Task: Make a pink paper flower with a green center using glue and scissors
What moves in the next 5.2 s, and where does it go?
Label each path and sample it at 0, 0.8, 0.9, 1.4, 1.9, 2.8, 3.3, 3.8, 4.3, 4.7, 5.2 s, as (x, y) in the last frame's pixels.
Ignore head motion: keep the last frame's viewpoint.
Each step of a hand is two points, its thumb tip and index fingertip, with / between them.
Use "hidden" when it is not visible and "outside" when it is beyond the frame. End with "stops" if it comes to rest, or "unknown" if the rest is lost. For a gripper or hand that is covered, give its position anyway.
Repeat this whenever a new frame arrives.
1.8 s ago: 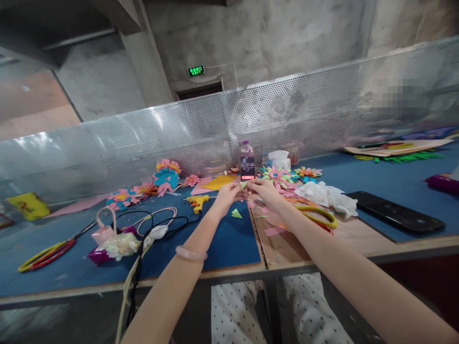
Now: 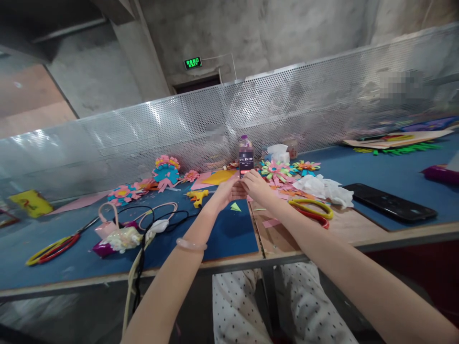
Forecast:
right hand: (241, 182)/(239, 186) (246, 179)/(241, 180) (246, 179)/(241, 179) (244, 178)/(244, 180) (247, 176)/(244, 179) (247, 177)/(242, 179) (247, 177)/(243, 180) (246, 178)/(243, 181) (244, 177)/(244, 176) stops

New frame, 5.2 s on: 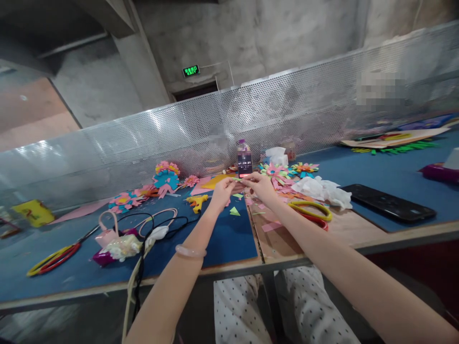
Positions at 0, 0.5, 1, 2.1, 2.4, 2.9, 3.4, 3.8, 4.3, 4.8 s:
left hand: (239, 182)/(241, 181) (241, 183)/(243, 183) (240, 182)/(242, 182) (234, 177)/(242, 189) (238, 181)/(242, 185) (237, 179)/(235, 189) (235, 180)/(236, 184) (235, 180)/(235, 183) (237, 180)/(237, 182) (241, 184)/(241, 183)
right hand: (242, 180)/(243, 181) (243, 181)/(244, 183) (242, 182)/(241, 183) (241, 188)/(238, 191) (242, 188)/(236, 186) (236, 184)/(237, 193) (235, 185)/(238, 191) (239, 183)/(237, 184) stops

